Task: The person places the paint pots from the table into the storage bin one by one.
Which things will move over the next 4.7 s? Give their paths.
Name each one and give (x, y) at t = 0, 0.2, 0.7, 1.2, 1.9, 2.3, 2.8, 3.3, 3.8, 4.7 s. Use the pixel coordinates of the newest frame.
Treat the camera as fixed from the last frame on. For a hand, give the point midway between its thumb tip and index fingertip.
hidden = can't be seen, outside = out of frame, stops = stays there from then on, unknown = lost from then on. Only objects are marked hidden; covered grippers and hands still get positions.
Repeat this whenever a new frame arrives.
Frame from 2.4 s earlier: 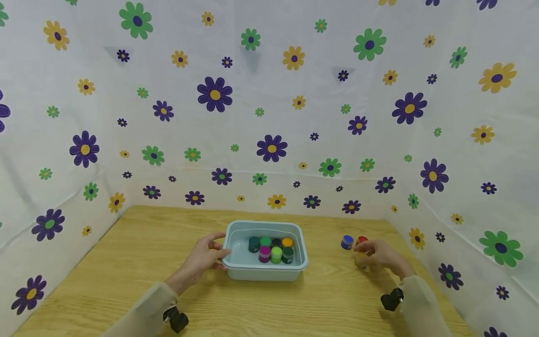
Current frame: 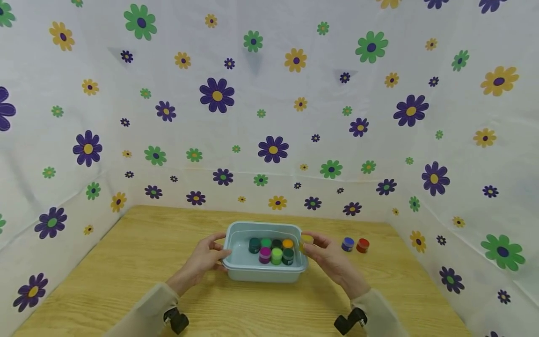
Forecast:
yellow paint pot: (306, 243) (297, 242) (276, 241) (261, 243) (254, 247) (255, 249) (254, 252) stops
right hand: (302, 237) (293, 238) (274, 237) (259, 239) (253, 244) (253, 246) (254, 248) (253, 249) (254, 248) (278, 229)

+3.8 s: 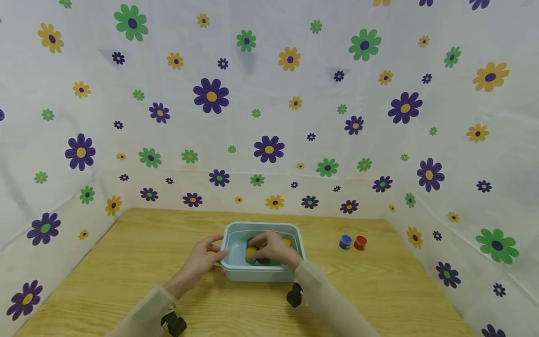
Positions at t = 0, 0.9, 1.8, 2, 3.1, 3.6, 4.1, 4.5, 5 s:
blue paint pot: (345, 242) (345, 242) (345, 242) (345, 242) (345, 242) (341, 245) (335, 249) (326, 247) (311, 232)
right hand: (252, 248) (275, 229) (310, 227) (318, 227) (340, 229) (339, 235) (332, 244) (324, 240) (309, 226)

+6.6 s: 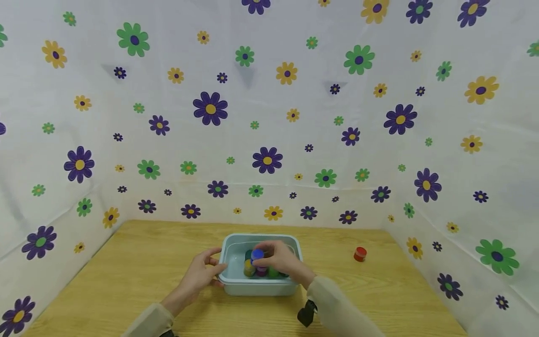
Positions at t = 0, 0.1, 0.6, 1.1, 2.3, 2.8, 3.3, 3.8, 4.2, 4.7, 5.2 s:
blue paint pot: (258, 257) (255, 256) (243, 260) (239, 261) stops
right hand: (255, 253) (253, 253) (242, 256) (238, 257) (242, 254) (244, 254) (243, 252) (253, 250) (276, 243) (300, 237) (325, 237)

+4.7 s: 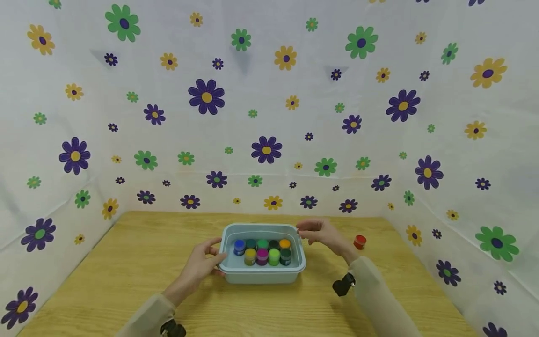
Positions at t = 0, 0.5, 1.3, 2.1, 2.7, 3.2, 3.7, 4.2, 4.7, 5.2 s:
red paint pot: (360, 242) (360, 242) (360, 242) (358, 244) (350, 248) (337, 241) (327, 238) (314, 237) (303, 238) (287, 237)
right hand: (299, 227) (325, 227) (350, 231) (352, 238) (345, 241) (334, 234) (323, 233) (310, 232) (299, 233) (285, 234)

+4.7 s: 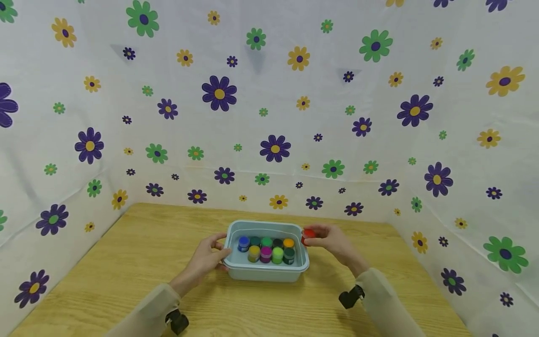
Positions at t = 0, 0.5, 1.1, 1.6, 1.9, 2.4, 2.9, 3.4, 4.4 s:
red paint pot: (308, 238) (293, 236) (271, 241) (253, 246) (248, 246) (243, 249) (243, 251) stops
right hand: (305, 233) (290, 233) (270, 237) (252, 241) (246, 242) (242, 246) (242, 248) (241, 248) (268, 235)

